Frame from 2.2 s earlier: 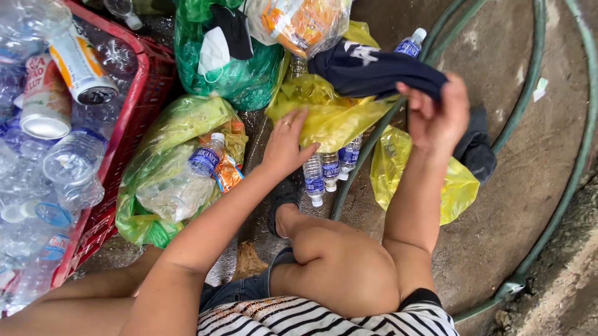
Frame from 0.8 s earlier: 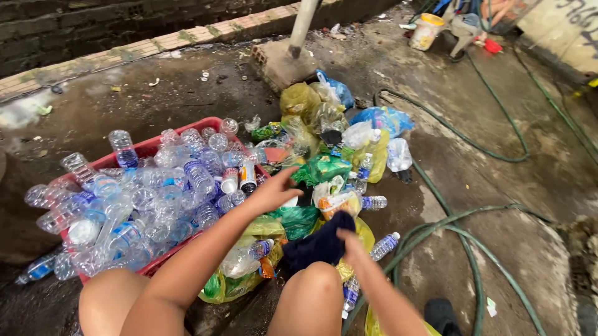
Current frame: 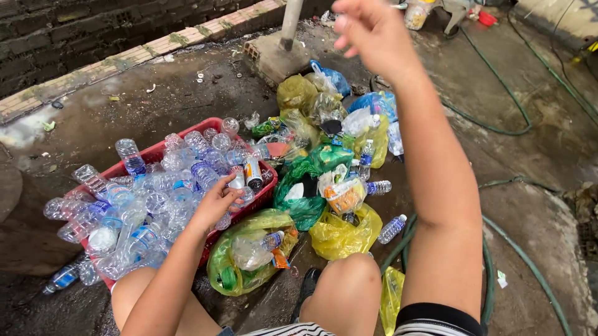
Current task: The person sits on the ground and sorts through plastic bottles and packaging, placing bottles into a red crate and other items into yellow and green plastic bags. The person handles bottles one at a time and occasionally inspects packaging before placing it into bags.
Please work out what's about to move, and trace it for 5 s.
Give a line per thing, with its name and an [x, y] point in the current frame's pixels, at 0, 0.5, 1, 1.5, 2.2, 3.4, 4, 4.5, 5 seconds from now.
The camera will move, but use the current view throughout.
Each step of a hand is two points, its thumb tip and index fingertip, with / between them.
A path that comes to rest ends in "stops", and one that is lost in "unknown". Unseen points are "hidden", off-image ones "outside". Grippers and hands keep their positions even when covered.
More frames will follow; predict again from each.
large crumpled yellow plastic bag: [344, 233] [344, 233] [344, 233] [333, 211] [332, 218] [293, 234] stops
clear water bottle with blue label: [329, 190] [329, 190] [329, 190] [329, 190] [328, 201] [226, 149] [138, 139] [74, 157] [109, 188]
left hand: [239, 191]/[236, 176] [242, 199]/[241, 189] [270, 262]/[268, 251] [306, 277]/[313, 256] [293, 262]/[298, 257] [190, 176]/[189, 190] [107, 185]/[99, 175] [111, 191]/[103, 172] [99, 214]/[84, 199]
right hand: [344, 18]/[339, 10] [322, 130]/[316, 122] [320, 232]/[319, 233] [313, 277]/[309, 274] [312, 245]/[319, 242] [255, 175]/[249, 148] [155, 155]/[157, 133] [118, 179]/[88, 162] [231, 210]/[229, 196]

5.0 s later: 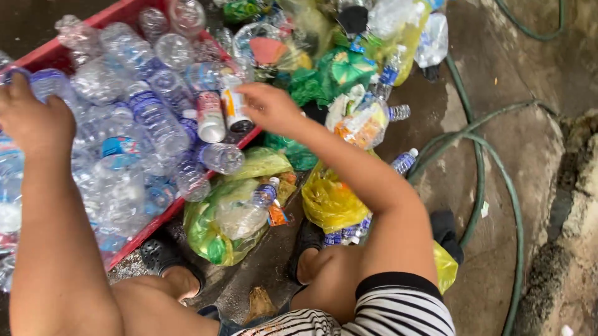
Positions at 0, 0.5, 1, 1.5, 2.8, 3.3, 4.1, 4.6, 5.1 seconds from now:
large crumpled yellow plastic bag: [333, 198] [333, 198] [358, 138] [355, 143] [357, 182] stops
orange and yellow Boncha bottle: [357, 148] [357, 148] [357, 148] [357, 148] [358, 168] [328, 171] [284, 143] [267, 152] [261, 157]
left hand: [53, 100]/[18, 76] [294, 138]/[299, 124] [321, 177]/[324, 158] [310, 188]/[320, 171] [330, 197]/[324, 169] [299, 199]/[295, 174] [243, 171]/[251, 157] [245, 191]/[221, 147] [219, 163]/[254, 170]
right hand: [243, 112]/[237, 90] [347, 148]/[344, 147] [363, 157]/[364, 136] [358, 167]/[363, 146] [416, 125]/[407, 138] [383, 123]/[379, 137] [344, 80]/[343, 105] [328, 97]/[323, 109] [312, 97]/[319, 105]

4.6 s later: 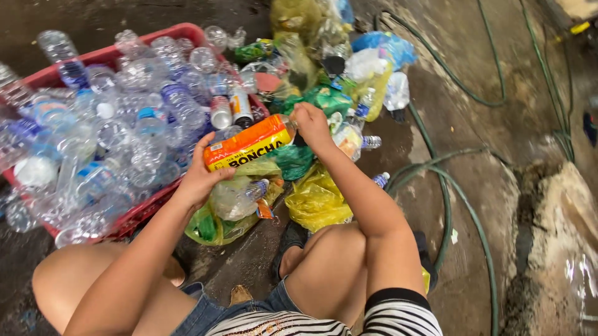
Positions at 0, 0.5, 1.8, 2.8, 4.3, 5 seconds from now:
large crumpled yellow plastic bag: [318, 200] [318, 200] [318, 200] [318, 200] [318, 200] [300, 182]
orange and yellow Boncha bottle: [250, 144] [243, 150] [206, 110] [31, 36] hidden hidden
small yellow bottle cap: hidden hidden [267, 99] [173, 96] [173, 96] hidden
left hand: [231, 168]/[215, 136] [210, 153]/[237, 164] [158, 129]/[184, 125] outside/[16, 55] unknown
right hand: [297, 107]/[293, 117] [286, 104]/[291, 113] [281, 102]/[276, 90] [225, 103]/[217, 77] [275, 109]/[272, 97] [304, 180]/[306, 180]

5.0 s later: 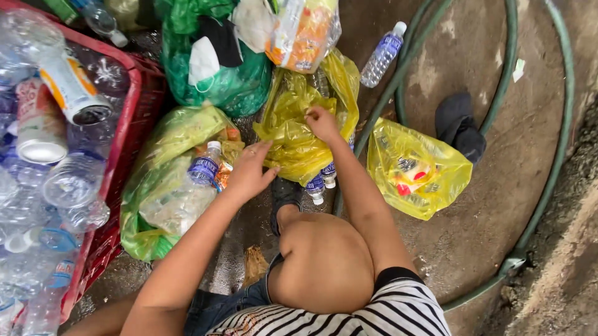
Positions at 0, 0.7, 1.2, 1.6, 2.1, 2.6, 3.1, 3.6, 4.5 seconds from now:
large crumpled yellow plastic bag: [304, 121] [288, 124] [280, 128] [286, 124] [278, 109] [282, 121] [285, 118] [284, 121] [291, 123]
clear water bottle with blue label: [320, 84] [299, 85] [293, 129] [274, 156] [297, 152] [401, 206] [413, 191] [408, 195] [428, 170]
small yellow plastic bag with packaging: [416, 170] [416, 170] [416, 170] [416, 170] [416, 170] [416, 170] [396, 171] [394, 175] [408, 165]
left hand: [278, 171]/[269, 142] [271, 163]/[267, 148] [287, 157]/[268, 124] [270, 176]/[260, 148] [283, 177]/[278, 140] [279, 177]/[272, 151] [289, 199]/[291, 164] [286, 191]/[297, 170] [277, 196]/[282, 189]
right hand: [310, 115]/[312, 112] [298, 98]/[308, 92] [281, 162]/[286, 137] [315, 127]/[309, 118] [286, 180]/[301, 131] [402, 198]/[410, 192] [429, 184]/[423, 184] [429, 197]/[440, 197] [327, 99]/[319, 89]

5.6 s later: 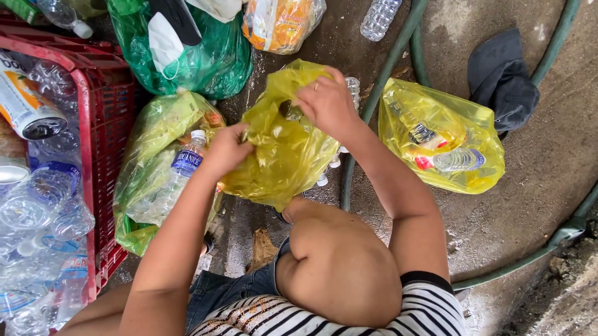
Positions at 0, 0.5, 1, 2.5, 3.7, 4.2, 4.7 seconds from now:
large crumpled yellow plastic bag: [280, 138] [264, 81] [271, 81] [88, 274] stops
brown-stained water bottle with blue label: [334, 151] [334, 151] [332, 122] [39, 266] outside hidden hidden
clear water bottle with blue label: [319, 171] [319, 171] [319, 171] [319, 171] [319, 171] [319, 171] [321, 117]
left hand: [253, 147]/[256, 136] [263, 99]/[257, 85] [293, 129]/[289, 107] [121, 209]/[119, 171] outside unknown
right hand: [300, 103]/[302, 99] [330, 18]/[329, 21] [336, 156]/[349, 139] outside [42, 156]/outside [371, 96]/[373, 93] [328, 113]/[337, 98]

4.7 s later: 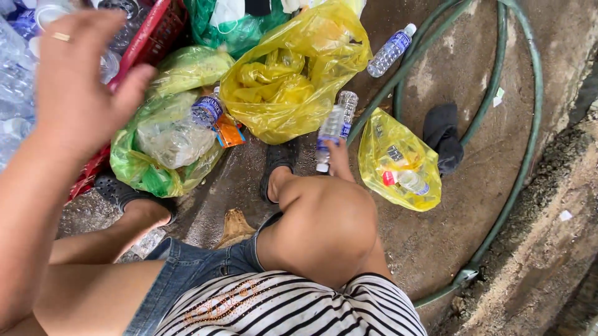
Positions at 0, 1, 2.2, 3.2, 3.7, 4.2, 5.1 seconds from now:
clear water bottle with blue label: [329, 135] [9, 42] outside outside hidden hidden hidden
clear water bottle with blue label: [346, 112] [346, 112] [346, 112] [346, 112] [346, 112] [347, 117] [226, 86]
left hand: [139, 70]/[112, 19] [58, 100]/outside outside outside unknown
right hand: [325, 141]/[331, 134] outside outside outside outside [331, 144]/[356, 136] [353, 9]/[352, 13]

